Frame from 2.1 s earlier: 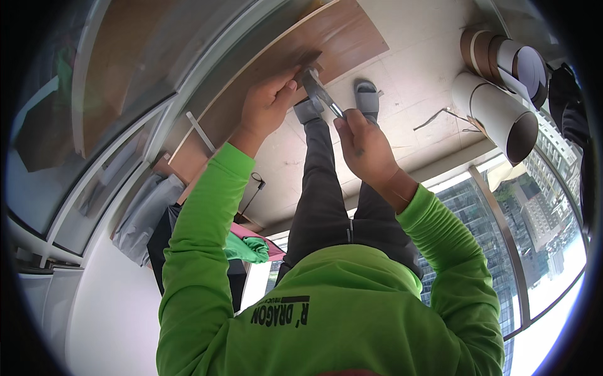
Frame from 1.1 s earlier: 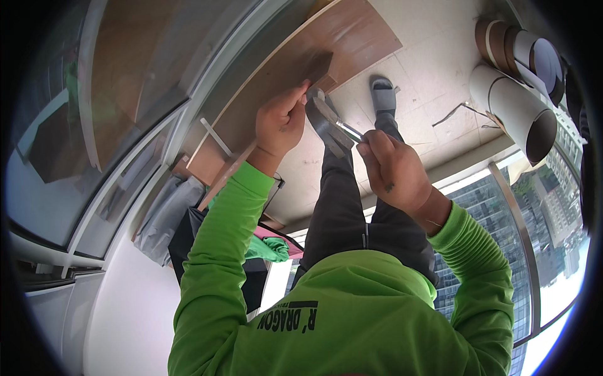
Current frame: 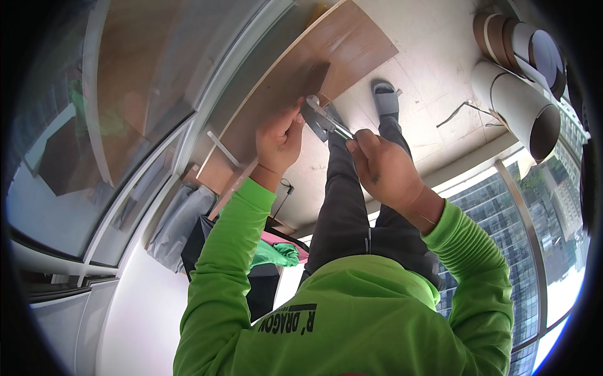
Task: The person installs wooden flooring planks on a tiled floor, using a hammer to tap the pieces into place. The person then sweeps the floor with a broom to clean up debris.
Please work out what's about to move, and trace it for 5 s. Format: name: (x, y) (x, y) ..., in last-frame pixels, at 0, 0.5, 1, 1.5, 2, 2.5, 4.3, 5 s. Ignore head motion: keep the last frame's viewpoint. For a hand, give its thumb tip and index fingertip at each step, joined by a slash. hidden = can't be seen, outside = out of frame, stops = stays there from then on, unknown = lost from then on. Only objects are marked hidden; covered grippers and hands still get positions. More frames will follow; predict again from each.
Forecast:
claw hammer with dark teal grip: (340, 130) (339, 139) (348, 130) (366, 139) (400, 130) (365, 84) (371, 78) (452, 143)
short brown laminated wooden board: (300, 94) (298, 96) (302, 93) (299, 97) (299, 101) (306, 95) (309, 94) (260, 130)
left hand: (293, 117)/(301, 103) (293, 115)/(298, 101) (298, 113)/(300, 101) (293, 108)/(292, 95) (292, 82)/(288, 71) (308, 93)/(302, 84) (311, 93)/(303, 81) (228, 177)/(204, 169)
right hand: (352, 148)/(365, 149) (355, 155)/(366, 156) (360, 148)/(372, 149) (378, 152)/(388, 157) (401, 146)/(400, 149) (375, 101)/(366, 102) (385, 93)/(371, 94) (453, 144)/(447, 149)

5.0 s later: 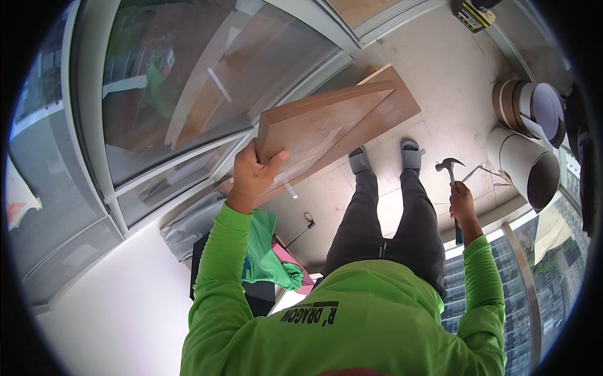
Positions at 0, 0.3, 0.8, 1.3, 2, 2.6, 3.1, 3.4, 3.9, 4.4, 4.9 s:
claw hammer with dark teal grip: (453, 185) (469, 170) (510, 157) (533, 142) (509, 162) (480, 182) (486, 156) (492, 181) (564, 148) (482, 239) (437, 294)
short brown laminated wooden board: (316, 132) (258, 102) (155, 279) outside (388, 287) (422, 206) (452, 174) (451, 226) (452, 215) (236, 106) (300, 79)
left hand: (287, 153)/(270, 145) (218, 177)/(205, 155) (149, 302)/(114, 238) (191, 360)/(148, 313) (274, 335)/(239, 295) (347, 235)/(326, 197) (342, 253)/(354, 244) (378, 292)/(358, 276) (315, 337)/(294, 317) (216, 132)/(206, 119) (286, 89)/(280, 76)
right hand: (453, 186)/(449, 191) (469, 175)/(465, 177) (503, 153)/(499, 172) (515, 167)/(503, 142) (479, 309)/(500, 262) (475, 260)/(496, 231) (499, 233)/(512, 196) (494, 242)/(509, 214) (516, 248)/(551, 192) (465, 245)/(471, 243) (422, 296)/(426, 297)

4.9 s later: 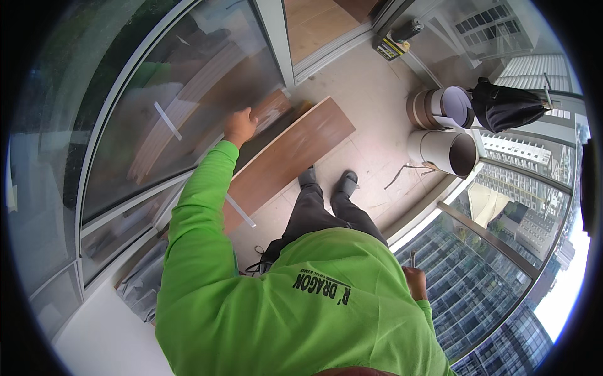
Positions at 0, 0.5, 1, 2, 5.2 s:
claw hammer with dark teal grip: (413, 263) (416, 269) (423, 247) (445, 121) outside
short brown laminated wooden board: (266, 111) (266, 106) (256, 102) (256, 102) hidden
left hand: (255, 120)/(248, 108) (255, 108)/(248, 98) (242, 109)/(239, 94) (351, 157)/(339, 140) (303, 122)/(303, 126)
right hand: (402, 269)/(404, 270) (404, 275)/(406, 276) (413, 254)/(415, 254) (448, 123)/(451, 126) outside

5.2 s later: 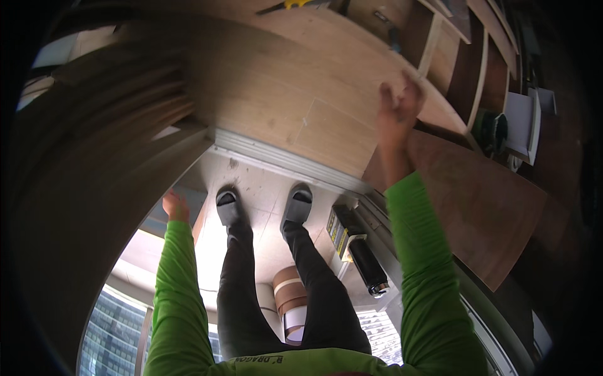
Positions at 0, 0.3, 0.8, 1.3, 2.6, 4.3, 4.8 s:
left hand: (173, 192)/(174, 191) (311, 220)/(319, 209) (336, 165)/(339, 150) unknown
right hand: (379, 86)/(397, 75) (316, 238)/(322, 212) (400, 130)/(402, 125) (415, 25)/(424, 44) (415, 32)/(424, 44) unknown

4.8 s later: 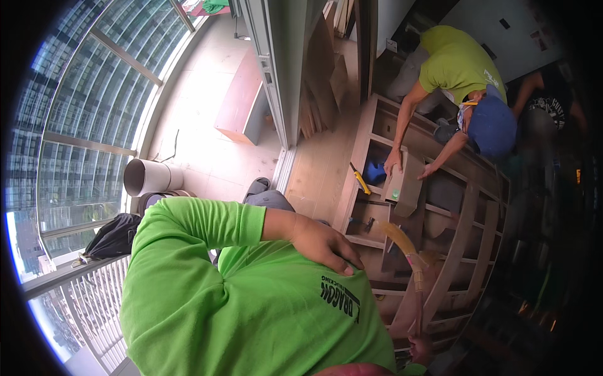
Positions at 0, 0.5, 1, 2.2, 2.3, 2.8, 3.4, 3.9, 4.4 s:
straw broom with wooden handle: (418, 282) (301, 202) (211, 101) (217, 94) (197, 141) (235, 49) (218, 64) (202, 79) (229, 48)
left hand: (349, 273)/(360, 269) (181, 185)/(189, 200) (45, 121)/(52, 121) (129, 83)/(133, 85) (127, 94)/(131, 96) (142, 60)/(145, 61) (162, 48)/(157, 54) (239, 43)/(242, 44) (244, 47)/(243, 51)
right hand: (409, 336)/(413, 336) (319, 262)/(323, 260) (225, 158)/(232, 157) (216, 108)/(221, 110) (194, 141)/(201, 149) (218, 80)/(229, 79) (197, 129)/(197, 135) (164, 76)/(163, 78) (205, 37)/(205, 36)

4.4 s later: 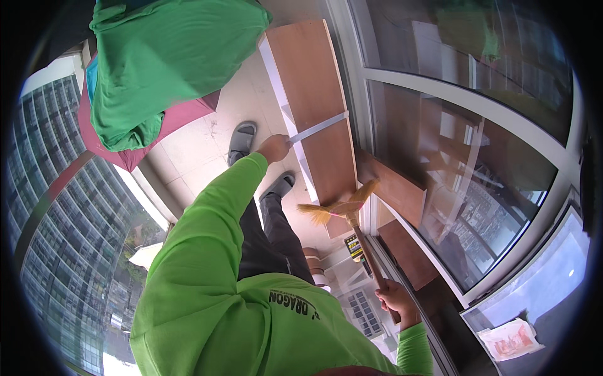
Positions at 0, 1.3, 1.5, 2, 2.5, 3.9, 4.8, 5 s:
straw broom with wooden handle: (359, 235) (355, 273) (332, 257) (272, 230) (216, 169) (310, 254) (260, 254) (285, 274)
long flat metal file: (318, 127) (199, 168) (189, 174) (154, 249) (126, 234) (216, 189) (313, 141) (318, 158)
left hand: (291, 143)/(285, 144) (175, 185)/(172, 189) (163, 196)/(160, 192) (140, 259)/(139, 262) (114, 251)/(112, 256) (149, 181)/(133, 179) (300, 113)/(287, 94) (304, 131)/(290, 115)
right hand: (376, 291)/(379, 293) (351, 313)/(350, 314) (334, 317)/(334, 316) (286, 283)/(289, 275) (219, 195)/(220, 195) (289, 257)/(287, 255) (259, 254)/(258, 256) (267, 271)/(266, 269)

